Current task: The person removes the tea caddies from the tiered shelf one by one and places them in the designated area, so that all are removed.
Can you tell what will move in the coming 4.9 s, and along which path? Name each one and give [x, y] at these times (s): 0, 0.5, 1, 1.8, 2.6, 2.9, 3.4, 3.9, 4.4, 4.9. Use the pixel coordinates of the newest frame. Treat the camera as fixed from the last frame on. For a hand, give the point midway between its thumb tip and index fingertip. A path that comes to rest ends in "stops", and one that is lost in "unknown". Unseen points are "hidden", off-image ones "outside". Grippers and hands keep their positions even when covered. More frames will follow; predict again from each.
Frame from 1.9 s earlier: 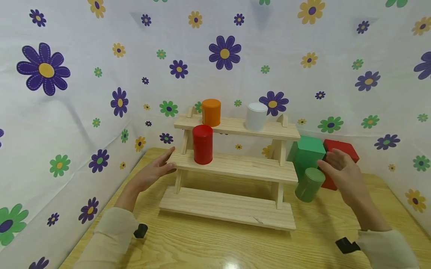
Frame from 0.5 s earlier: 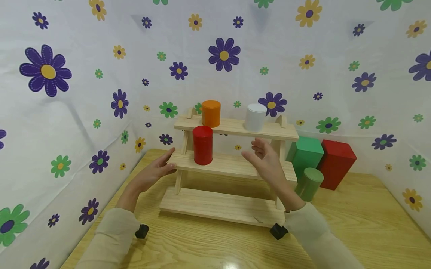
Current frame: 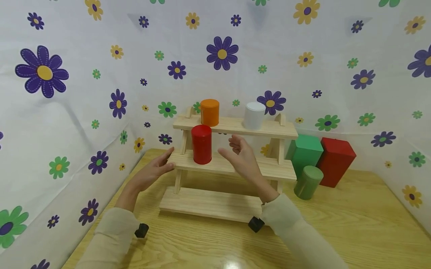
red cylindrical tea caddy: [202, 144] [202, 144] [202, 144] [202, 144] [232, 145] [250, 145] [277, 145] [309, 147] [339, 153] [369, 159]
right hand: [226, 142] [214, 141] [205, 142] [204, 143] [232, 143] [249, 143] [276, 143] [307, 144] [336, 150] [362, 156]

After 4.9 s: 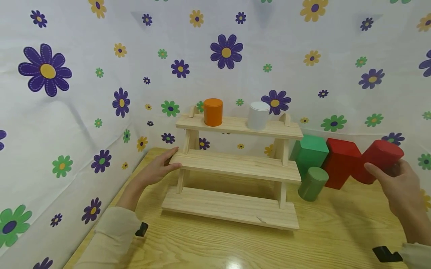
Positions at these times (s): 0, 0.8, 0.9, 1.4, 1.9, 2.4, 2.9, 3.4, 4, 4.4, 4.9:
red cylindrical tea caddy: [377, 161] [375, 163] [372, 165] [359, 177] [348, 185] stops
right hand: [369, 158] [365, 159] [362, 160] [347, 171] [338, 181] [335, 185] [335, 183] [355, 173] [359, 157] [358, 146] [352, 133]

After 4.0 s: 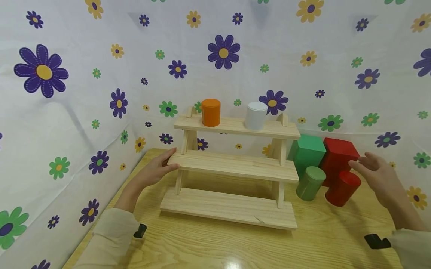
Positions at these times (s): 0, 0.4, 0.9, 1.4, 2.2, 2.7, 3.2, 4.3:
right hand: [356, 156] [354, 145] [349, 133] [345, 129] [311, 114] [284, 110] [266, 110] [256, 110]

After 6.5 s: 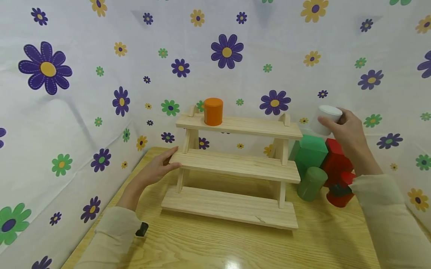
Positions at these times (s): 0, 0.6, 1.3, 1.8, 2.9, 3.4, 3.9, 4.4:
white cylindrical tea caddy: [326, 120] [328, 135] [331, 155] [333, 170] [324, 208] [321, 216] stops
right hand: [323, 111] [327, 127] [327, 146] [329, 164] [320, 200] [318, 206] [317, 201] [320, 187]

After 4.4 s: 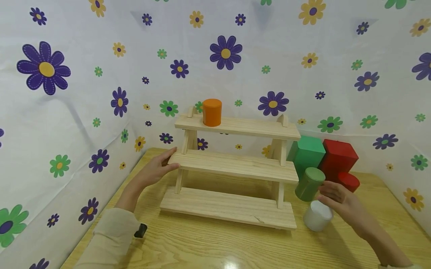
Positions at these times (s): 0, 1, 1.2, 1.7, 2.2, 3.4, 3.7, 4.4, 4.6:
right hand: [318, 187] [318, 163] [318, 157] [319, 147] [317, 132] [302, 120] [293, 116] [257, 113] [246, 113]

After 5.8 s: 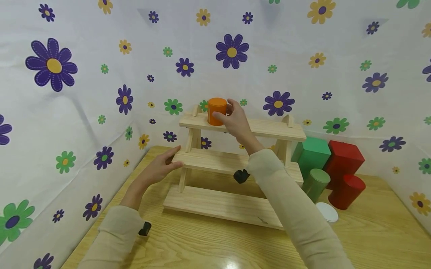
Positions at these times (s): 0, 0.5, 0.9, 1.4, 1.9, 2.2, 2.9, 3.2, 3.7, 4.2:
orange cylindrical tea caddy: [217, 111] [218, 112] [226, 111] [247, 111] [272, 110] [286, 112] [320, 115] [337, 117] [361, 122] [369, 124]
right hand: [222, 107] [218, 108] [227, 107] [249, 106] [273, 106] [287, 106] [321, 108] [337, 112] [361, 116] [370, 117]

